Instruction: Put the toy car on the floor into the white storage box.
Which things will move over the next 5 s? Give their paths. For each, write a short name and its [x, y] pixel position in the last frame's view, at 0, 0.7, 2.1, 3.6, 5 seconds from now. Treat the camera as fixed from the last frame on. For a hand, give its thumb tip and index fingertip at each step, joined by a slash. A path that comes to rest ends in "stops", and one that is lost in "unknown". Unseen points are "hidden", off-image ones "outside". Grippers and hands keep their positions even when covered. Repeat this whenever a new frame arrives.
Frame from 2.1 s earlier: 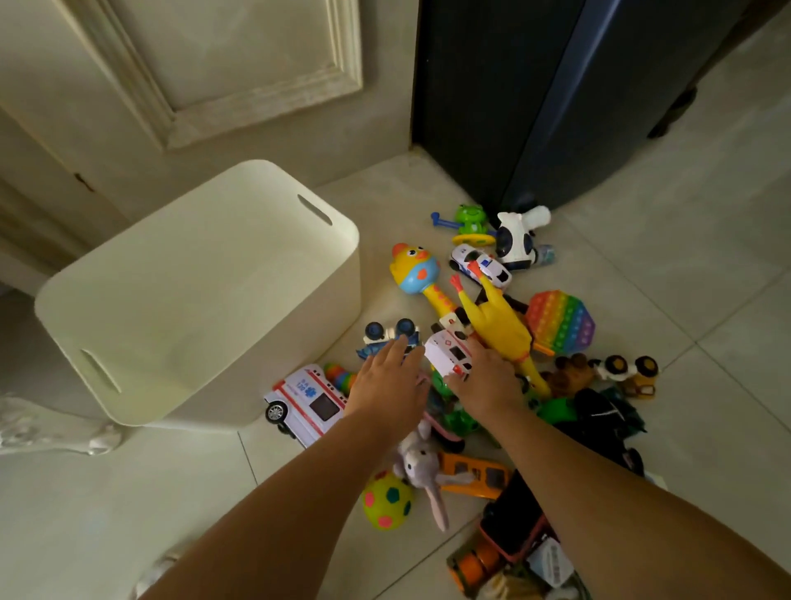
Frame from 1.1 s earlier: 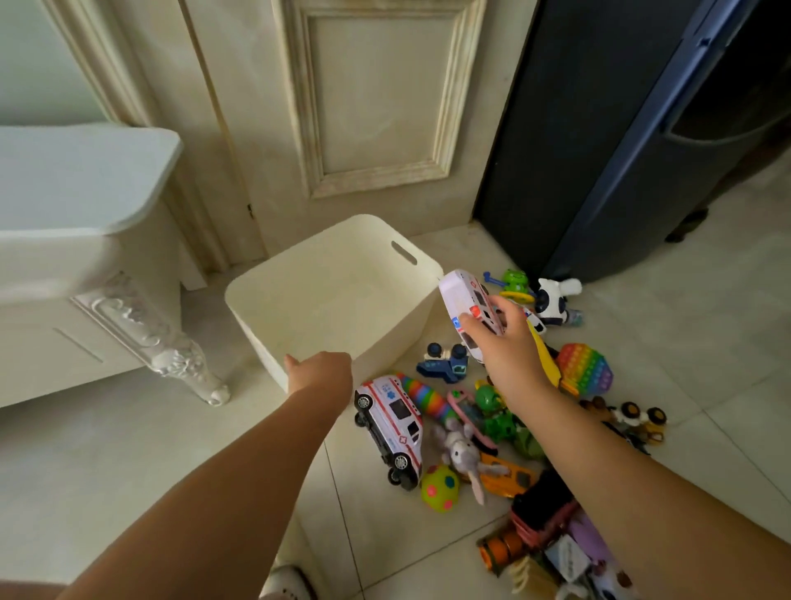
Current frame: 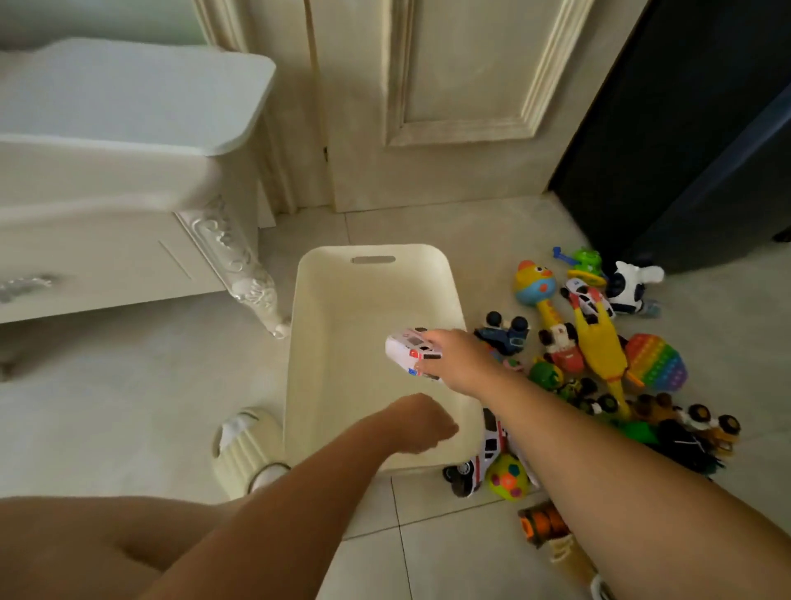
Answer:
small white toy ambulance: [415, 353] [409, 422] stops
large white toy ambulance: [480, 455] [480, 455] [379, 300] [372, 318] [372, 318]
yellow-green spotted ball: [508, 476] [508, 476] [508, 476] [508, 476] [595, 444]
orange toy school bus: [551, 453] [551, 453] [551, 453] [551, 453] [598, 363]
left hand: [437, 423]/[429, 426] [412, 379]/[421, 371] [382, 277]/[405, 276] [544, 341]/[544, 309] [602, 412]/[587, 418]
right hand: [416, 367]/[420, 344] [504, 341]/[503, 333] [376, 283]/[425, 226] [575, 351]/[568, 335] [591, 367]/[597, 364]

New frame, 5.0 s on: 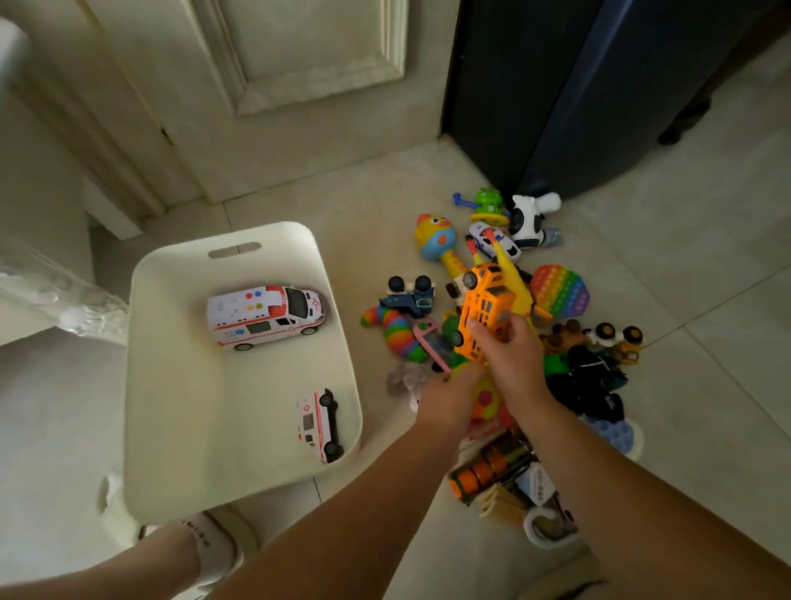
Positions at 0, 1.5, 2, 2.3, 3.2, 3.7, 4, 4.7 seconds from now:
yellow-green spotted ball: [481, 398] [240, 355] [230, 377] stops
orange toy school bus: [482, 310] [281, 348] [292, 351] stops
red double-decker toy bus: [491, 437] [491, 437] [491, 437] [491, 437] [509, 401] [502, 355] [496, 329] [73, 296]
orange and olive toy gun: [492, 465] [492, 465] [492, 465] [492, 465] [480, 471] [481, 453] [498, 427] [269, 290]
left hand: [484, 363]/[476, 372] [245, 354]/[210, 347] [296, 270]/[273, 237] [466, 324]/[465, 281] [505, 424]/[484, 397] [505, 376]/[484, 368] [501, 332]/[475, 328] [115, 302]/[119, 294]
right hand: [472, 317]/[482, 312] [292, 340]/[294, 323] [341, 267]/[325, 255] [492, 319]/[484, 317] [522, 452]/[504, 422] [515, 449]/[502, 408] [505, 438]/[505, 403] [224, 298]/[257, 271]

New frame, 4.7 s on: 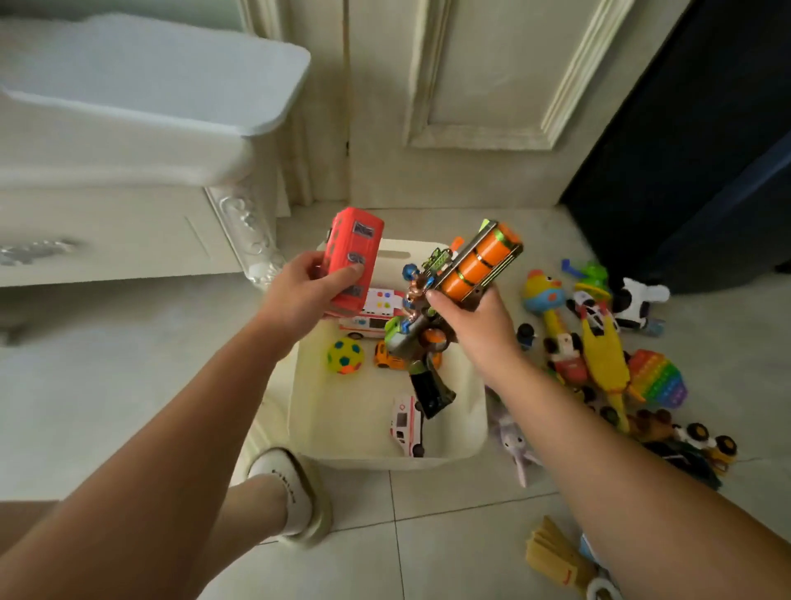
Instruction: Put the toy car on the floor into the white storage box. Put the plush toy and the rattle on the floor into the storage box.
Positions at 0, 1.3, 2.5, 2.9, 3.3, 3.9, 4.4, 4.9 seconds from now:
red double-decker toy bus: [351, 260] [414, 365] [369, 359] stops
orange and olive toy gun: [450, 297] [355, 400] [340, 397] [348, 393] [382, 376] [401, 443] [405, 441] [396, 430]
left hand: [359, 272]/[347, 266] [382, 360]/[381, 349] [343, 358]/[338, 342] [339, 359]/[340, 345] [356, 362]/[364, 350] [365, 440]/[359, 448] [372, 435]/[370, 441] [436, 336]/[444, 332]
right hand: [430, 293]/[449, 279] [382, 359]/[400, 355] [339, 431]/[347, 406] [370, 419]/[371, 404] [420, 382]/[403, 369] [414, 433]/[424, 419] [426, 420]/[430, 409] [555, 330]/[541, 329]

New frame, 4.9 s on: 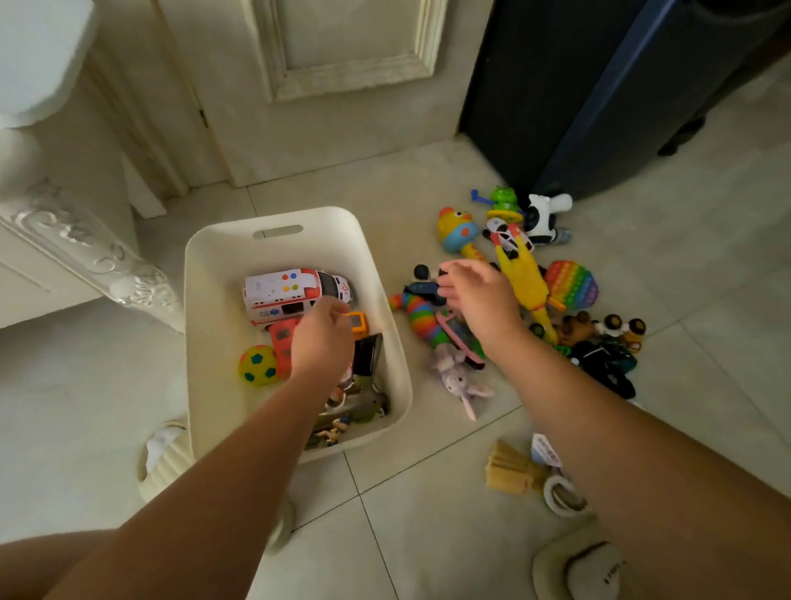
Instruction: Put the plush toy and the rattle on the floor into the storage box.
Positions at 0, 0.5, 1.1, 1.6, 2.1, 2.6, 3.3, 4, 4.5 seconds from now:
wooden clapper toy: [514, 469] [514, 469] [535, 475] [488, 461] [529, 449] [524, 423] [535, 360] [305, 194] [238, 320]
purple plush toy with tag: [559, 424] [559, 424] [559, 424] [549, 418] [600, 459] [573, 464] [582, 403] [408, 234] [330, 303]
white rattle with ring handle: [566, 495] [566, 495] [566, 495] [566, 495] [566, 495] [542, 481] [547, 418] [335, 295] [279, 366]
left hand: [341, 309]/[351, 301] [531, 441]/[525, 408] [527, 479]/[529, 440] [485, 478]/[472, 457] [552, 454]/[533, 458] [548, 426]/[538, 436] [559, 355]/[556, 374] [307, 192]/[340, 225] [252, 312]/[258, 333]
right hand: [458, 270]/[445, 272] [609, 425]/[598, 425] [587, 445]/[616, 441] [543, 425]/[564, 397] [580, 452]/[609, 456] [564, 450]/[567, 447] [606, 380]/[563, 370] [396, 203]/[365, 188] [310, 293]/[314, 282]

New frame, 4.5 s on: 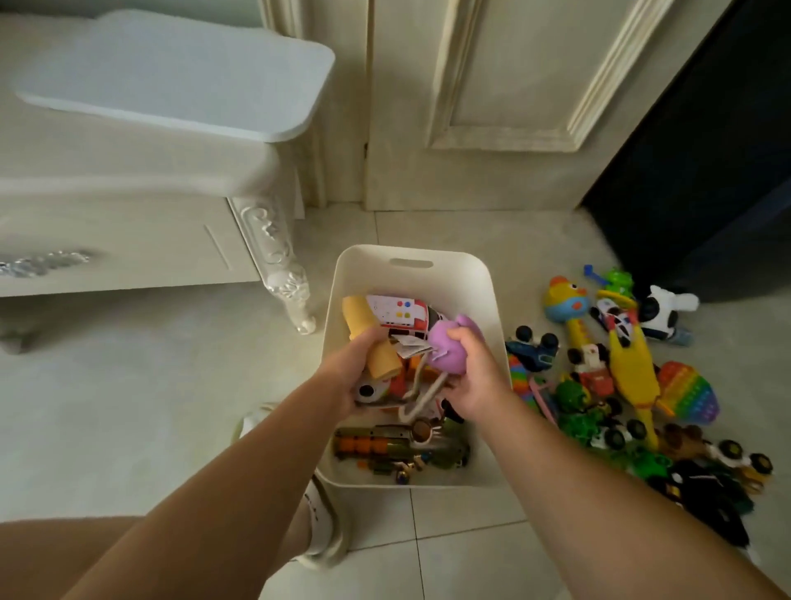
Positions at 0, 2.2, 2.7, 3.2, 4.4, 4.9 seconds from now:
wooden clapper toy: [371, 336] [372, 409] stops
pale pink plush rabbit: hidden [541, 450] [549, 428] [601, 428] [624, 369] [452, 308]
olive green toy military vehicle: [617, 439] [641, 440] [631, 433] [643, 429] [724, 376] [531, 314]
left hand: [391, 334]/[386, 353] [560, 438]/[517, 424] [569, 421]/[549, 409] [626, 418]/[592, 410] [661, 365]/[648, 372] [482, 301]/[471, 305]
right hand: [441, 330]/[445, 322] [626, 441]/[643, 453] [605, 426]/[637, 449] [615, 423]/[598, 429] [657, 367]/[636, 357] [481, 301]/[460, 298]

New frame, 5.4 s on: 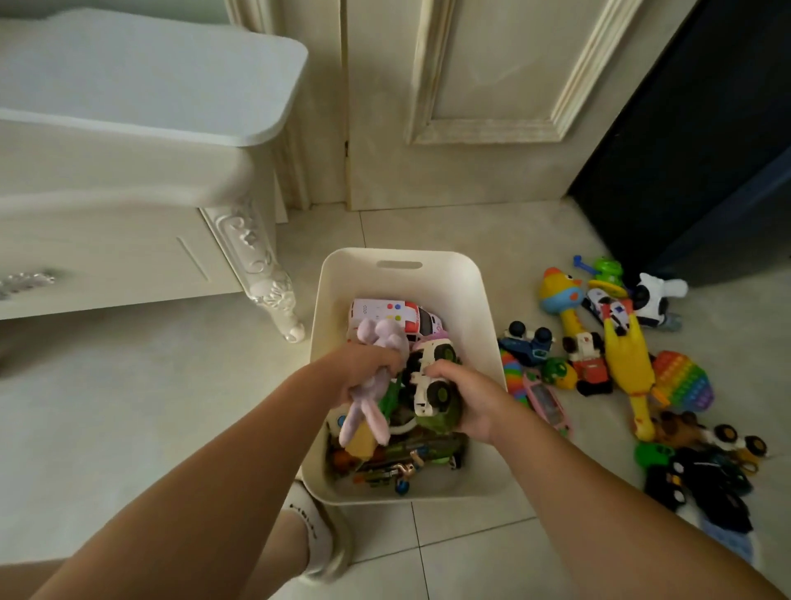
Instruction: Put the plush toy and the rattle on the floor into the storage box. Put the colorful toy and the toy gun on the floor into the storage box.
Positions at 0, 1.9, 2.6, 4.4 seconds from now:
pale pink plush rabbit: [377, 371] [361, 383] [345, 460] [350, 442]
olive green toy military vehicle: [434, 386] [410, 469] [410, 469] hidden
small bright green toy: [389, 398] [361, 474] hidden hidden
left hand: [399, 365]/[391, 359] [385, 381]/[384, 378] [376, 385]/[385, 366] [520, 380]/[486, 382]
right hand: [419, 375]/[415, 371] [379, 364]/[361, 385] [358, 480]/[348, 475] [542, 425]/[551, 385]

